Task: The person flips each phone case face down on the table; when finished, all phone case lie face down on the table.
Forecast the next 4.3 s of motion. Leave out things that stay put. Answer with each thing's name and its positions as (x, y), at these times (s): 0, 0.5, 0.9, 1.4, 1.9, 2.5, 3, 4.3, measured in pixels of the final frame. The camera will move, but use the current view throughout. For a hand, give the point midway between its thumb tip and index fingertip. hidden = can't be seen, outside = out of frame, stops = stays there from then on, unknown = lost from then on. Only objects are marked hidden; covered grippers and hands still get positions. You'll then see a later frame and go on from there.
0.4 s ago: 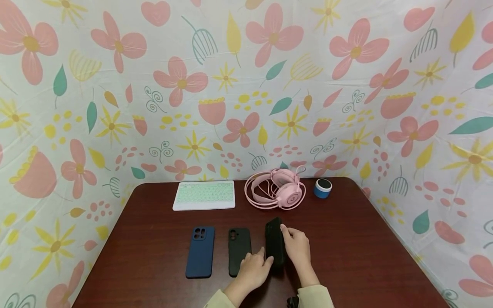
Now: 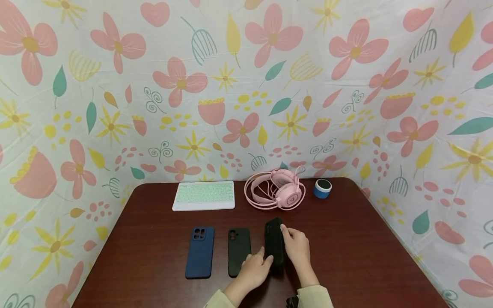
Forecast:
left hand: (277, 251) (277, 250) (275, 250) (276, 250) (276, 252) (276, 258) stops
right hand: (289, 229) (290, 231) (291, 230) (291, 230) (289, 232) (290, 239) (289, 241) (288, 245)

